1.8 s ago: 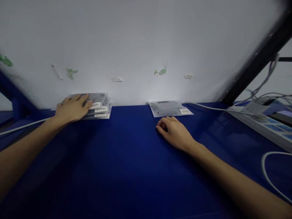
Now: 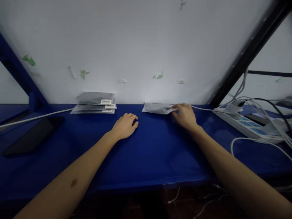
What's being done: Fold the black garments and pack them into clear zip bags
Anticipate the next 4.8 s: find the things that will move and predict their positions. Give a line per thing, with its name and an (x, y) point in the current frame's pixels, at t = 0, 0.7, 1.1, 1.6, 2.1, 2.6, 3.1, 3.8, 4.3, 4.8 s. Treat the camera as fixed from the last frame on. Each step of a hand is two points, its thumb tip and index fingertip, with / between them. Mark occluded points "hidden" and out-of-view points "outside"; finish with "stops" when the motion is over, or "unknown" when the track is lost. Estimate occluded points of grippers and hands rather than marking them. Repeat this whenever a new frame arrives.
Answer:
clear zip bag with white label: (160, 108) (141, 129) (143, 137) (143, 137) (141, 132) (138, 129) (133, 127) (141, 135) (145, 133) (136, 132)
black garment: (160, 108) (142, 129) (145, 137) (144, 136) (142, 132) (139, 129) (134, 127) (142, 134) (148, 132) (165, 121)
left hand: (137, 123)/(138, 121) (139, 120)/(144, 118) (153, 131)/(152, 126) (152, 130)/(152, 124) (146, 123)/(143, 120) (142, 120)/(135, 118) (137, 117)/(129, 115) (147, 124)/(141, 116) (148, 123)/(143, 116) (135, 123)/(131, 115)
right hand: (174, 112)/(172, 108) (150, 117)/(149, 120) (155, 116)/(156, 121) (153, 117)/(154, 120) (150, 123)/(153, 128) (150, 126)/(153, 131) (151, 128)/(155, 133) (151, 121)/(151, 125) (150, 124)/(152, 126) (169, 113)/(171, 112)

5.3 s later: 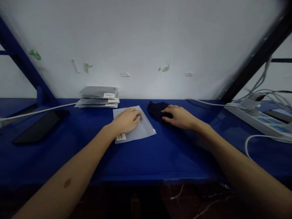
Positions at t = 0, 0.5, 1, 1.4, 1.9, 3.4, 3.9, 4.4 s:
clear zip bag with white label: (132, 124) (121, 125) (121, 126) (119, 125) (102, 125) (93, 124) stops
black garment: (166, 114) (166, 118) (166, 117) (166, 111) (153, 115) (152, 115) (153, 115) (155, 112)
left hand: (140, 116)/(142, 115) (135, 112)/(133, 114) (145, 114)/(146, 114) (149, 120)/(143, 123) (136, 112)/(130, 112) (125, 109)/(125, 111) (129, 106)/(129, 107) (127, 106)/(128, 105)
right hand: (164, 117)/(160, 113) (153, 118)/(161, 115) (161, 114)/(162, 113) (176, 99)/(179, 93) (178, 107)/(179, 104) (181, 106)/(180, 103) (183, 105)/(182, 98) (186, 104)/(185, 101)

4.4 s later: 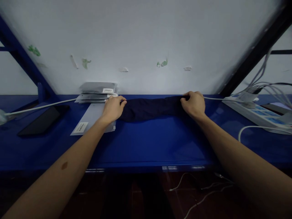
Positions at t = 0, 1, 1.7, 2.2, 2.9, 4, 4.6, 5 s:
black garment: (152, 108) (158, 121) (156, 128) (156, 130) (157, 133) (154, 130) stops
left hand: (125, 102)/(126, 101) (120, 133)/(123, 133) (121, 143)/(122, 145) (120, 142)/(117, 146) (140, 119)/(142, 119) (137, 106)/(139, 108) (136, 108)/(139, 109) (137, 109)/(139, 110)
right hand: (183, 100)/(182, 96) (205, 128)/(198, 128) (202, 136)/(200, 138) (207, 137)/(205, 144) (181, 118)/(178, 119) (173, 106)/(171, 108) stops

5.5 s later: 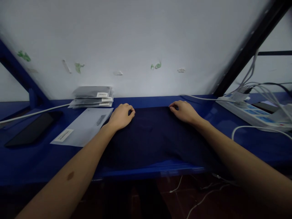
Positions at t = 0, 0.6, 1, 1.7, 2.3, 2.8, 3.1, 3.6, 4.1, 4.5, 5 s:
black garment: (153, 135) (153, 136) (152, 136) (151, 137) (152, 129) (152, 133) (151, 134) (153, 131) stops
left hand: (133, 111)/(134, 113) (133, 111)/(134, 114) (134, 113)/(134, 113) (131, 110)/(131, 108) (129, 104)/(131, 101) (134, 105)/(135, 107) (134, 112)/(134, 113) stops
right hand: (171, 107)/(168, 109) (172, 106)/(169, 108) (172, 105)/(169, 106) (172, 106)/(170, 106) (177, 97)/(175, 96) (172, 97)/(172, 104) (168, 110)/(168, 111) (169, 108)/(169, 109) (173, 107)/(172, 109) stops

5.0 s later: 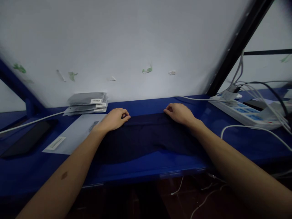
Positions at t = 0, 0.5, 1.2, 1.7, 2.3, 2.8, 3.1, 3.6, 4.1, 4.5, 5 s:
black garment: (147, 135) (146, 134) (144, 137) (140, 124) (138, 125) (140, 124) stops
left hand: (129, 116)/(129, 118) (118, 131)/(118, 131) (97, 158)/(102, 157) (101, 119)/(104, 119) (105, 123)/(107, 123) (106, 124)/(107, 125) (106, 124)/(107, 125) (105, 124)/(107, 125) (105, 124)/(107, 125) (105, 123)/(106, 125) (153, 138)/(149, 134)
right hand: (165, 110)/(167, 112) (177, 115)/(176, 118) (197, 149)/(193, 149) (177, 109)/(175, 109) (167, 113)/(168, 112) (171, 112)/(172, 110) (172, 113)/(171, 110) (171, 114)/(171, 112) (172, 113)/(172, 111) (172, 113)/(173, 110) (171, 111)/(173, 106)

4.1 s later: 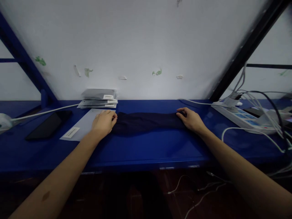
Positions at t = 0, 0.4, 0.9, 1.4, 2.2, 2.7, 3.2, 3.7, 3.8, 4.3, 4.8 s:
clear zip bag with white label: (88, 124) (88, 124) (88, 124) (88, 124) (88, 124) (88, 124) (88, 124) (93, 122) (98, 122) (134, 110) (131, 112)
black garment: (146, 122) (147, 122) (146, 122) (147, 122) (139, 127) (153, 127) (160, 125) (156, 122) (156, 121) (161, 123) (169, 131)
left hand: (115, 118)/(116, 119) (116, 118)/(116, 119) (162, 132)/(157, 129) (164, 135)/(157, 136) (173, 147)/(163, 146) (176, 148)/(165, 154) (156, 132)/(155, 130) (109, 124)/(102, 124) (114, 128)/(108, 127) (136, 115)/(135, 116) (135, 117)/(135, 117)
right hand: (177, 114)/(177, 112) (178, 113)/(178, 111) (177, 112)/(178, 107) (178, 109)/(177, 105) (132, 112)/(132, 112) (145, 122)/(139, 114) (159, 116)/(160, 114) (162, 111)/(162, 109) (162, 112)/(162, 109) (167, 114)/(165, 110) (164, 119)/(159, 118)

